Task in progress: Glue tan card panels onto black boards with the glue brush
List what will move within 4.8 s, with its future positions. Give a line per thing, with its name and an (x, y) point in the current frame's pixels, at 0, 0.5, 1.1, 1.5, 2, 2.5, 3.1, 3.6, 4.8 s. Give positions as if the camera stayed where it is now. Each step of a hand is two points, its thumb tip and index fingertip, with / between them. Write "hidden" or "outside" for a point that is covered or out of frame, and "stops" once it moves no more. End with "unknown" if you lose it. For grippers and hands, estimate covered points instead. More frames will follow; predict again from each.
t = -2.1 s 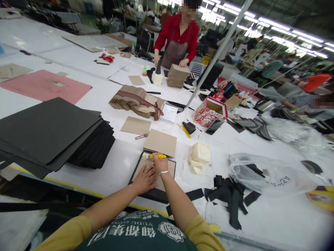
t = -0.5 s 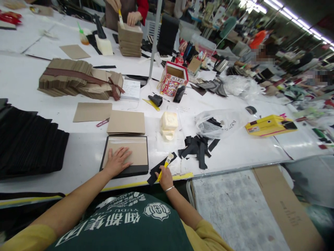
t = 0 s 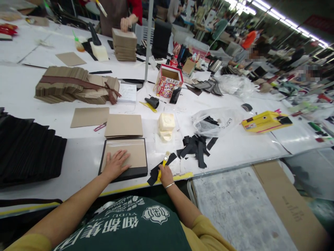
yellow glue brush: (163, 166) (165, 165) (153, 151) (145, 148) (142, 140) (143, 140) (144, 140) (143, 139) (122, 151)
black fabric strip: (163, 165) (164, 165) (131, 160) (119, 152) (118, 140) (120, 139) (123, 139) (123, 139) (105, 150)
left hand: (128, 165)/(129, 156) (125, 165)/(124, 156) (134, 164)/(136, 166) (119, 160)/(118, 161) (109, 142)/(105, 147) (108, 141)/(106, 145) (109, 141)/(106, 146) (111, 141)/(108, 140) outside
right hand: (160, 171)/(159, 167) (163, 168)/(161, 164) (147, 153)/(149, 150) (138, 148)/(142, 145) (138, 139)/(141, 138) (138, 139)/(141, 138) (140, 140)/(142, 138) (138, 140)/(139, 136) (114, 155)/(114, 148)

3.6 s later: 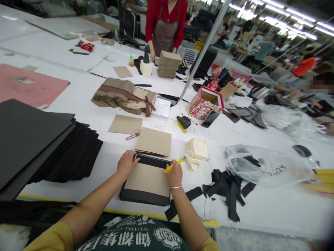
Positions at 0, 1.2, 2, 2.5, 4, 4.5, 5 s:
yellow glue brush: (172, 167) (157, 187) (174, 181) (169, 176) (216, 181) (203, 180) (215, 180)
black fabric strip: (153, 162) (140, 179) hidden hidden hidden hidden hidden
black board: (29, 136) outside (150, 184) (146, 181) stops
left hand: (140, 160)/(138, 157) outside (138, 182)/(133, 169) (134, 180)/(131, 173) (153, 206)/(158, 187) (135, 172)/(129, 162) (136, 170)/(132, 156)
right hand: (167, 166)/(168, 162) (148, 188)/(149, 179) (166, 182)/(172, 176) (165, 175)/(167, 172) (214, 178)/(210, 176) (202, 179)/(199, 175) (211, 174)/(209, 175)

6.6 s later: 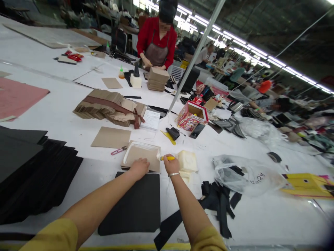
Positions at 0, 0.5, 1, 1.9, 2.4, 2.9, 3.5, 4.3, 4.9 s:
yellow glue brush: (167, 158) (173, 171) (179, 180) (169, 213) (163, 201) (161, 199) (160, 198) (159, 197) (130, 182)
tan card panel: (142, 156) (142, 156) (142, 142) (137, 204) (134, 198) (132, 198) (132, 197) (132, 199) (133, 200)
left hand: (148, 171)/(147, 166) (147, 170)/(147, 166) (139, 155)/(142, 152) (104, 220)/(105, 219) (102, 216)/(104, 216) (105, 213)/(104, 216) (105, 211)/(105, 214) (102, 212)/(105, 206) (120, 214)/(124, 211)
right hand: (166, 159)/(164, 161) (172, 168)/(170, 170) (176, 175)/(174, 170) (163, 210)/(164, 209) (158, 199)/(159, 198) (157, 198)/(158, 197) (157, 197)/(157, 196) (155, 198)/(158, 195) (126, 179)/(125, 181)

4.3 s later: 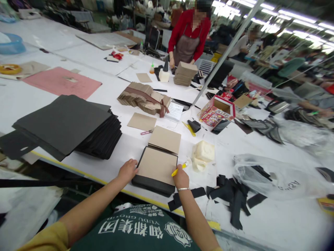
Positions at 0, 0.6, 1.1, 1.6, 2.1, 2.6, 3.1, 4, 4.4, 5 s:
yellow glue brush: (178, 170) (159, 151) (202, 174) (183, 201) (189, 199) (195, 196) (195, 170) (180, 161) (179, 161) (172, 163)
black fabric strip: (194, 194) (194, 194) (194, 194) (192, 197) (194, 198) (194, 196) (169, 167) (163, 151) (163, 152) (159, 152)
left hand: (137, 168)/(139, 165) (150, 172)/(152, 172) (149, 175)/(151, 173) (150, 176)/(152, 173) (149, 177)/(151, 173) (149, 177)/(154, 169) (161, 178)/(160, 179) (150, 149)/(147, 153) (150, 150)/(146, 153) (146, 156)/(149, 154)
right hand: (175, 170)/(178, 170) (156, 148)/(155, 150) (197, 171)/(195, 170) (179, 205)/(178, 201) (182, 198)/(185, 194) (189, 194)/(190, 191) (185, 166)/(189, 164) (176, 159)/(178, 157) (176, 159)/(178, 157) (172, 166)/(168, 159)

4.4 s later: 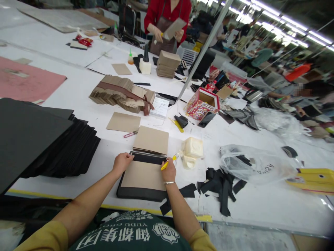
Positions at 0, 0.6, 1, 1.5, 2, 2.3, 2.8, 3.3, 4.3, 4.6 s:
yellow glue brush: (168, 164) (160, 168) (157, 169) (109, 175) (162, 178) (168, 176) (154, 137) (159, 125) (176, 154) (144, 134)
black fabric strip: (148, 159) (143, 162) (117, 193) (117, 193) hidden hidden hidden hidden hidden hidden
black board: (29, 136) (29, 136) (29, 136) (4, 151) (135, 179) (144, 175) (146, 179) stops
left hand: (134, 156)/(130, 161) (130, 164)/(133, 161) (33, 184)/(13, 173) (10, 213)/(15, 200) (122, 202)/(131, 198) (138, 202)/(140, 196) (160, 158)/(159, 149) (159, 154)/(159, 148) (155, 149)/(157, 148) unknown
right hand: (164, 162)/(166, 159) (161, 171)/(155, 164) (152, 169)/(152, 162) (95, 179)/(100, 171) (157, 177)/(158, 176) (164, 175)/(164, 174) (151, 136)/(152, 133) (155, 127)/(156, 124) (170, 153)/(168, 151) (141, 134)/(141, 131)

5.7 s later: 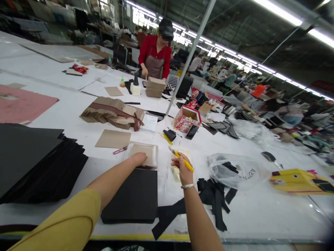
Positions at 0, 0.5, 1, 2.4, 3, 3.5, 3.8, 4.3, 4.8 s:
yellow glue brush: (181, 159) (185, 178) (169, 176) (157, 186) (156, 187) (157, 184) (157, 185) (156, 186) (139, 171)
tan card panel: (142, 154) (145, 145) (143, 158) (132, 188) stops
left hand: (144, 166)/(144, 161) (145, 155)/(145, 154) (132, 170)/(130, 168) (108, 197)/(107, 203) (108, 196)/(108, 201) (106, 197)/(106, 201) (107, 197)/(106, 201) (106, 198)/(108, 196) (136, 200)/(139, 192)
right hand: (181, 157)/(178, 153) (181, 173)/(179, 169) (162, 173)/(166, 173) (154, 186)/(154, 187) (154, 186)/(154, 185) (152, 185)/(154, 184) (153, 185)/(154, 184) (152, 186)/(155, 184) (140, 167)/(137, 169)

